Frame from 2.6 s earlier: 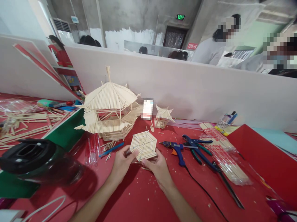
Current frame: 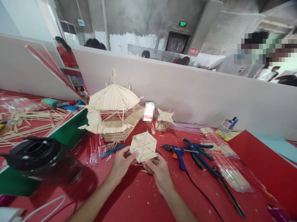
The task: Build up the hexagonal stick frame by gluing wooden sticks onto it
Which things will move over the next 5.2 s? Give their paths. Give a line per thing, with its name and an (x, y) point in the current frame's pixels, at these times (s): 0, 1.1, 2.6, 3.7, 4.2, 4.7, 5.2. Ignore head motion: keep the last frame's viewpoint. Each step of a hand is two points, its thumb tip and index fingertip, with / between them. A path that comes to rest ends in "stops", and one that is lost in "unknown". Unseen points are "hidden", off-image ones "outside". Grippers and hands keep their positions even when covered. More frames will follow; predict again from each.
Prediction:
left hand: (140, 151)/(139, 148) (140, 151)/(139, 148) (138, 149)/(138, 148) (136, 148)/(133, 143) (135, 152)/(137, 151) (138, 156)/(142, 156) (142, 158)/(144, 159)
right hand: (145, 159)/(147, 155) (145, 161)/(146, 154) (152, 155)/(151, 152) (149, 159)/(150, 157) (153, 159)/(154, 161) (153, 159)/(152, 159) (150, 157)/(147, 156)

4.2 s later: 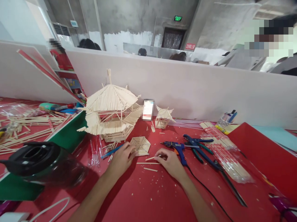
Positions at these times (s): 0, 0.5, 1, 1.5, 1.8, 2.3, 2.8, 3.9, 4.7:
left hand: (136, 151)/(138, 150) (139, 154)/(143, 155) (143, 156)/(145, 157) (142, 156)/(145, 157) (140, 155)/(144, 157) (130, 147)/(132, 149) (121, 151)/(128, 150) (133, 149)/(136, 151) (125, 154)/(138, 148)
right hand: (154, 157)/(155, 159) (154, 157)/(153, 157) (151, 155)/(148, 154) (150, 154)/(147, 156) (148, 155)/(145, 155) (151, 153)/(149, 154) (151, 154)/(149, 155) (152, 151)/(149, 154) (161, 146)/(159, 148)

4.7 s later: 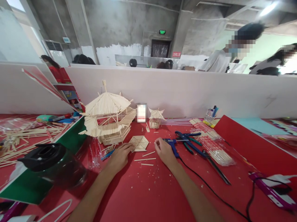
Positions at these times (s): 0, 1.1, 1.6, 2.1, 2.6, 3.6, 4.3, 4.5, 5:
short wooden stick: (148, 154) (148, 154) (144, 153) (140, 152) (135, 150) (137, 151) (144, 156) stops
long wooden stick: (145, 160) (140, 153) (140, 155) (140, 161) stops
left hand: (123, 154)/(135, 148) (124, 154)/(137, 148) (126, 153)/(137, 149) (127, 153)/(133, 154) (124, 154)/(130, 153) (128, 150)/(130, 152) (126, 150)/(129, 150) (133, 153)/(134, 155) (129, 153)/(136, 153)
right hand: (155, 143)/(154, 145) (146, 152)/(146, 154) (145, 154)/(144, 157) (145, 153)/(142, 152) (142, 153)/(140, 155) (143, 153)/(142, 156) (147, 150)/(145, 151) (145, 152)/(144, 154) (145, 152)/(144, 156)

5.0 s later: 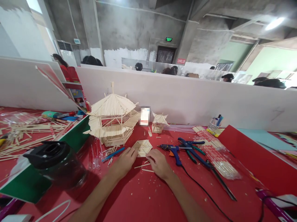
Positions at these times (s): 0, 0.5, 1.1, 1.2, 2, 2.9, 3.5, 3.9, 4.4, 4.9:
left hand: (131, 157)/(137, 157) (132, 156)/(137, 158) (135, 153)/(138, 154) (137, 154)/(139, 154) (142, 157)/(145, 159) (142, 156)/(143, 158) (141, 157)/(143, 157) (142, 156)/(144, 160) (119, 149)/(119, 151) (132, 156)/(135, 157)
right hand: (148, 156)/(146, 160) (147, 155)/(145, 160) (146, 154)/(145, 154) (146, 155)/(145, 154) (146, 157)/(144, 157) (146, 158)/(144, 158) (146, 158)/(143, 157) (145, 158)/(143, 158) (151, 152)/(150, 153) (149, 154)/(147, 155)

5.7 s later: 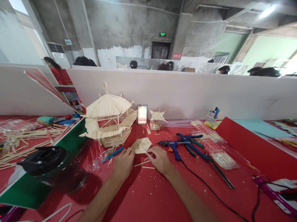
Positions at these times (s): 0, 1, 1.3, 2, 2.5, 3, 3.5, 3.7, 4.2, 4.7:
long wooden stick: (142, 163) (142, 163) (142, 163) (142, 163) (142, 164) (144, 154) (144, 153) (144, 153) (145, 153) (147, 151)
left hand: (131, 155)/(134, 156) (130, 154)/(132, 155) (124, 148)/(125, 150) (128, 154)/(141, 148) (128, 154)/(140, 147) (129, 154)/(139, 145) (132, 153)/(138, 147) (135, 152)/(138, 146) stops
right hand: (147, 152)/(145, 154) (144, 156)/(143, 158) (147, 153)/(146, 155) (153, 154)/(152, 156) (150, 159)/(149, 161) (152, 152)/(151, 155) (151, 150)/(149, 153) stops

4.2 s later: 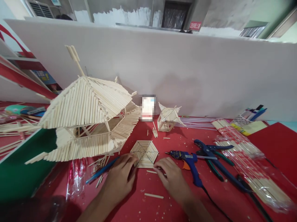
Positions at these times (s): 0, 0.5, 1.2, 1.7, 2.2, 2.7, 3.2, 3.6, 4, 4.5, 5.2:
short wooden stick: (152, 172) (152, 172) (152, 172) (152, 172) (152, 172) (152, 172) (152, 172) (152, 172) (152, 172) (139, 162) (150, 173)
long wooden stick: (148, 168) (152, 166) (150, 166) (150, 166) (150, 165) (150, 166) (150, 167) (150, 170) (142, 186) stops
left hand: (134, 167)/(140, 161) (136, 165)/(139, 161) (130, 170)/(142, 155) (135, 166)/(142, 158) (135, 167)/(142, 161) (131, 167)/(142, 158) (133, 166)/(141, 159) (131, 165)/(139, 159) (130, 163)/(138, 160) (127, 162)/(134, 156) (126, 163)/(135, 158)
right hand: (156, 166)/(154, 170) (158, 166)/(156, 168) (157, 166)/(153, 166) (158, 166)/(154, 167) (157, 166)/(153, 167) (159, 166)/(154, 170) (160, 167)/(157, 171) (155, 168)/(151, 164) (150, 169)/(146, 164) (148, 170)/(142, 169) (150, 185)/(151, 186)

